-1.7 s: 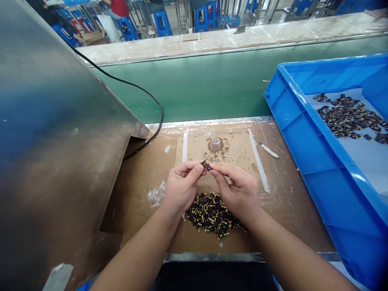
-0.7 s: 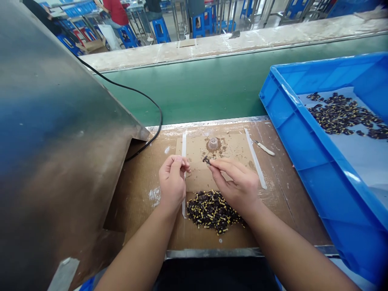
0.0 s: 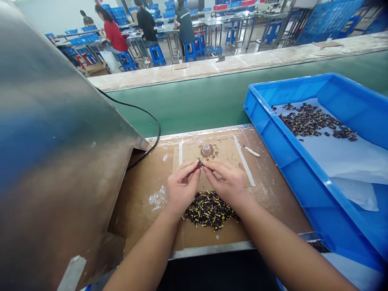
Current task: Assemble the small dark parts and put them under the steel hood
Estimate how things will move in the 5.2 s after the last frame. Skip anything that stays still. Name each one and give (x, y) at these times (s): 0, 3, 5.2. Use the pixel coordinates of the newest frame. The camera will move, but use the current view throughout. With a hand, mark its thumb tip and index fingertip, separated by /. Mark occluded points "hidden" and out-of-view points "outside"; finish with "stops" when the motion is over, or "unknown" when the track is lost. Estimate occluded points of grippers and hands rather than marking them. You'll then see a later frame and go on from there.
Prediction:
right hand: (208, 169)/(201, 165) (340, 269)/(341, 277) (229, 165)/(226, 162)

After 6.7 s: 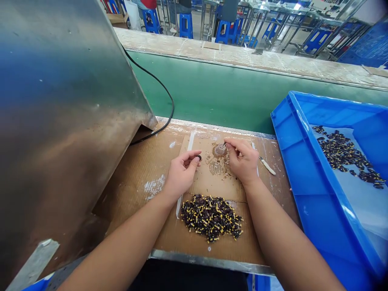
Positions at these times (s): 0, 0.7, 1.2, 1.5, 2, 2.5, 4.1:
small dark oval piece: (199, 158) (198, 159) (198, 160) (201, 165) (201, 164) (201, 162) (207, 170)
small dark part with yellow tips: (224, 144) (228, 146) (233, 145) (221, 162) (220, 164) (220, 166) (209, 172)
left hand: (201, 159)/(201, 153) (201, 160)/(199, 154) (201, 161)/(197, 158) (205, 166)/(202, 163) unknown
right hand: (229, 145)/(224, 141) (232, 146)/(229, 144) (238, 145)/(236, 144) (227, 163)/(226, 160) unknown

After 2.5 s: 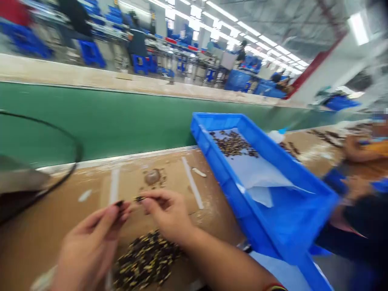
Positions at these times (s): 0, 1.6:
small dark oval piece: (119, 205) (123, 211)
small dark part with yellow tips: (139, 199) (126, 212)
left hand: (118, 207)/(115, 208) (126, 216)/(128, 209)
right hand: (138, 204)/(136, 198) (135, 217)/(123, 216)

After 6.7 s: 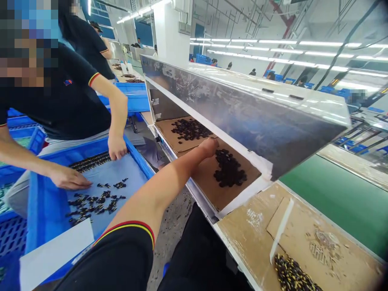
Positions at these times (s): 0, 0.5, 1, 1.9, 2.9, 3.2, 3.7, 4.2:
small dark oval piece: hidden hidden (329, 248) (314, 233) (313, 232) (311, 228) (318, 231) (339, 251)
small dark part with yellow tips: hidden (375, 261) (354, 243) (344, 237) (342, 241) (344, 243) (366, 250) (355, 263)

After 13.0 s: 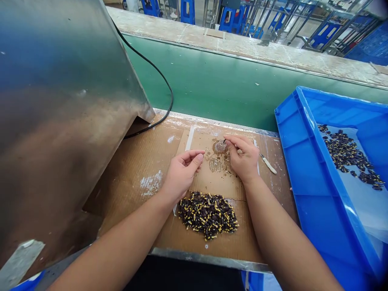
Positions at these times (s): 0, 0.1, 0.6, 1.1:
small dark oval piece: (203, 154) (203, 154) (201, 155) (195, 153)
left hand: (204, 156)/(204, 153) (204, 156)/(205, 153) (201, 155)/(204, 153) (196, 154)/(200, 150)
right hand: (229, 141)/(223, 137) (229, 142)/(223, 137) (233, 141)/(230, 138) (233, 143)/(231, 141)

